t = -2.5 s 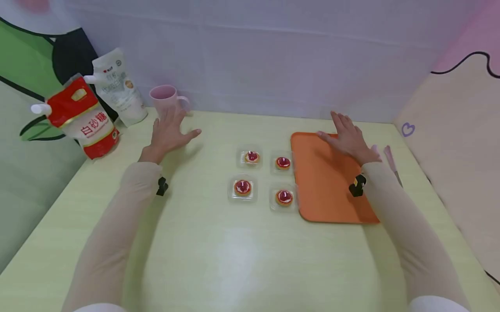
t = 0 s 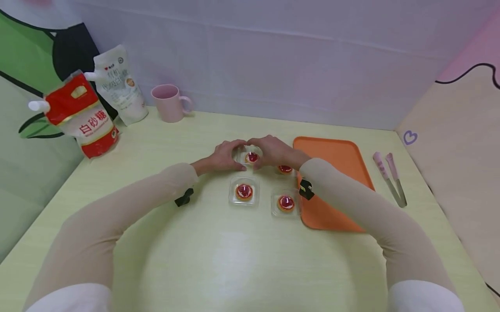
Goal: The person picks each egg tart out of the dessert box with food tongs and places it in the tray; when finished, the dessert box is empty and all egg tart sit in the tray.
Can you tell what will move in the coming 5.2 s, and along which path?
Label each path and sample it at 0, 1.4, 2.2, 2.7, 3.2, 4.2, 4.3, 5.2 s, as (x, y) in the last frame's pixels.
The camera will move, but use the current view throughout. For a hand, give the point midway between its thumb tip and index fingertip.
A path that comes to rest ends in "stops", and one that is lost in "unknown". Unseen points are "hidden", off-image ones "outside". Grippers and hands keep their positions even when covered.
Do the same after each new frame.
clear plastic dessert box lid: (252, 156) (252, 151) (260, 138) (258, 134) (253, 130) (247, 123) (246, 121) (239, 132)
left hand: (240, 156) (240, 154) (240, 155) (236, 151) (227, 132) (231, 112) (229, 111) (223, 127)
right hand: (242, 156) (241, 153) (255, 140) (253, 134) (251, 118) (249, 114) (249, 113) (240, 128)

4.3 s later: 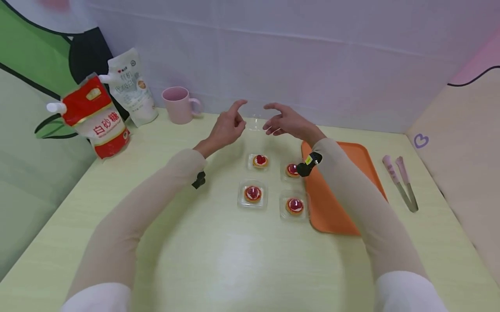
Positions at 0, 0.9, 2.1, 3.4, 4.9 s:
clear plastic dessert box lid: (255, 123) (248, 133) stops
left hand: (239, 112) (232, 128) (233, 121) (285, 172) (282, 170)
right hand: (259, 115) (249, 130) (266, 125) (290, 172) (286, 170)

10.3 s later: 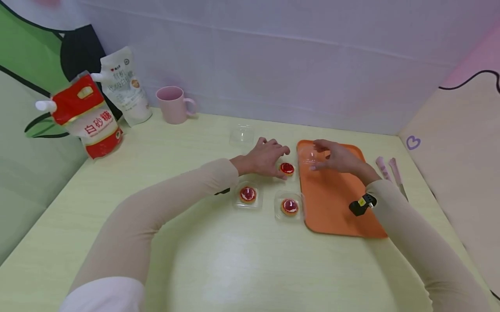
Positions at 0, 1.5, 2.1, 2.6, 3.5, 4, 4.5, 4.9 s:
clear plastic dessert box lid: (309, 156) (292, 135) (286, 128) (286, 127) (289, 133) (289, 135) stops
left hand: (281, 167) (282, 124) (272, 115) (271, 119) (274, 130) (273, 133) (271, 128) (269, 121)
right hand: (303, 155) (290, 125) (288, 120) (286, 120) (286, 131) (285, 134) (285, 132) (289, 124)

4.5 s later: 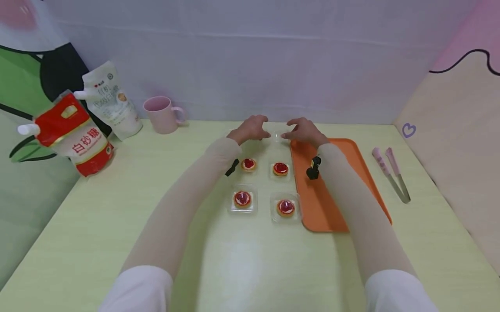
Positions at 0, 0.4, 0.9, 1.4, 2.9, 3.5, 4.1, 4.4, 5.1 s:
clear plastic dessert box lid: (242, 199) (242, 199) (242, 199) (242, 199) (243, 196) (242, 196) (243, 190) (246, 188) (252, 169)
left hand: (262, 129) (259, 122) (235, 156) (229, 185) (234, 196) stops
right hand: (277, 132) (280, 123) (264, 133) (241, 173) (232, 199) (234, 199) (237, 193) (240, 188) (249, 171)

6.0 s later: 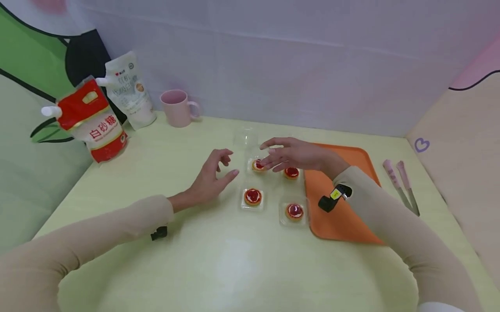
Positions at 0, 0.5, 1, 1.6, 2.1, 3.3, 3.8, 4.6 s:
clear plastic dessert box lid: (254, 159) (249, 155) (240, 140) (224, 136) (211, 145) (213, 153) stops
left hand: (230, 163) (237, 146) (228, 132) (209, 130) (197, 142) (197, 147) (191, 138) (253, 170)
right hand: (256, 152) (250, 146) (240, 136) (224, 132) (211, 142) (216, 144) (235, 137) (283, 163)

